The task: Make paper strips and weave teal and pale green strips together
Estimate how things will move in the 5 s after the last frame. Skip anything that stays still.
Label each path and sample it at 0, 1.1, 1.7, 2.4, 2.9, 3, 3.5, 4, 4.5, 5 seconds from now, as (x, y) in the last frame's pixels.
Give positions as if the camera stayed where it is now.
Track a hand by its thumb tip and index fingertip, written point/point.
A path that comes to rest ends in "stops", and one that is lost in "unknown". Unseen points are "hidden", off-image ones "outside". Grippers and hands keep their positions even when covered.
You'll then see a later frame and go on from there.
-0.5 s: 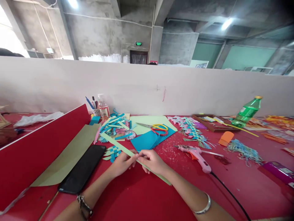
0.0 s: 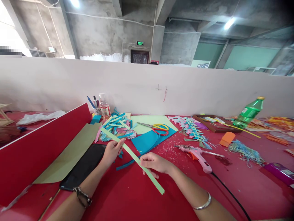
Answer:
pale green paper strip: (133, 156) (136, 183) (145, 187) (132, 195) (133, 198) (126, 199) (128, 201) (132, 201) (134, 197) (141, 194)
left hand: (124, 139)/(120, 151) (124, 140)/(125, 149) (137, 148)/(135, 153) (142, 156)/(139, 163) (141, 151)/(140, 156) (140, 149)/(137, 158) (139, 147)/(136, 157) (139, 148)/(140, 163) (141, 150)/(142, 163) (140, 149)/(142, 161)
right hand: (140, 163)/(143, 170) (135, 174)/(135, 166) (138, 169)/(142, 165) (142, 149)/(144, 156) (141, 150)/(142, 157) (139, 151)/(141, 158) (140, 150)/(142, 157) (139, 151)/(140, 157) (141, 147)/(143, 156) (143, 146)/(146, 154)

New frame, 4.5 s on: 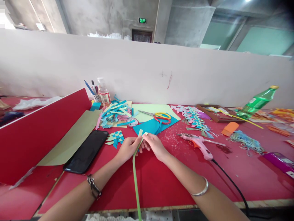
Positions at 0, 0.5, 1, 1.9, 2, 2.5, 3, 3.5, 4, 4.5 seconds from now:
pale green paper strip: (136, 179) (142, 177) (136, 175) (142, 168) (144, 168) (139, 166) (137, 164) (138, 161) (139, 158) (139, 155)
left hand: (143, 137)/(144, 149) (142, 136)/(144, 147) (140, 135)/(141, 147) (140, 135)/(138, 145) (144, 138)/(142, 148) (140, 136)/(136, 145) (142, 137)/(146, 148) (143, 137)/(147, 149) stops

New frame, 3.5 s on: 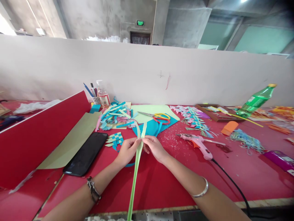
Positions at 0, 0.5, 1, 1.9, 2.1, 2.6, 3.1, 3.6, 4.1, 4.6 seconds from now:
pale green paper strip: (137, 163) (138, 159) (138, 157) (140, 155) (138, 152) (139, 150) (139, 147) (141, 144) (144, 136) (147, 133)
left hand: (142, 138)/(147, 150) (142, 139)/(143, 149) (142, 139)/(144, 151) (142, 140)/(141, 151) (140, 138)/(138, 149) (141, 138)/(141, 150) (142, 138)/(143, 150) (142, 138)/(140, 150) stops

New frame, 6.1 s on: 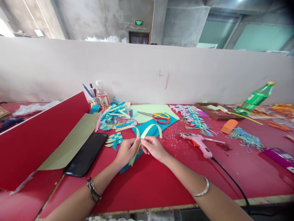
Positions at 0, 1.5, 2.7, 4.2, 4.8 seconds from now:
pale green paper strip: (147, 130) (152, 125) (149, 122) (149, 123) (150, 121)
left hand: (140, 138)/(140, 152) (141, 138)/(141, 150) (140, 138)/(142, 151) (140, 138)/(135, 148) (140, 138)/(139, 149)

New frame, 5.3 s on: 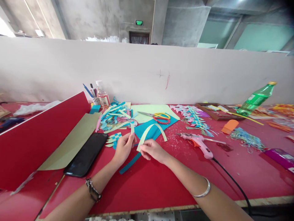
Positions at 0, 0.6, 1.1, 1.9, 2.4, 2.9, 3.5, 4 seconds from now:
pale green paper strip: (153, 125) (146, 132) (161, 175) (160, 142) (201, 137) (171, 156) (146, 148) (143, 155)
pale green paper strip: (123, 123) (127, 127) (137, 153) (165, 166) (166, 151) (137, 171) (148, 180) (136, 164)
teal paper strip: (136, 158) (136, 158) (136, 158) (136, 158) (136, 158) (136, 158) (142, 156) hidden
left hand: (134, 133)/(135, 143) (139, 137)/(142, 144) (149, 191)/(157, 199) (146, 176)/(142, 159) (174, 161)/(178, 156) (135, 161)/(141, 168) (150, 164)/(139, 144) (126, 162)/(134, 159)
right hand: (139, 146)/(144, 156) (141, 171)/(143, 175) (158, 158)/(150, 149) (172, 141)/(167, 140) (220, 135)/(204, 132) (180, 152)/(165, 148) (150, 149)/(141, 142) (151, 152)/(148, 151)

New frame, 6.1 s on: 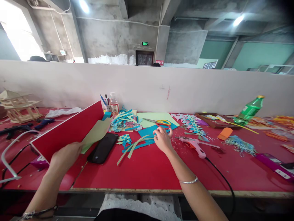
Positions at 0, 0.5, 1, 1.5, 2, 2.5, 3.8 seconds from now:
wide pale green paper sheet: (96, 133) (124, 151) (164, 175) (157, 170) (151, 166) (154, 165) (153, 163)
right hand: (157, 136)/(154, 135) (155, 138)/(153, 132) (180, 150)/(178, 135) (154, 189)/(149, 181) (151, 163)/(155, 166) (151, 160)/(154, 164) (151, 158)/(155, 162)

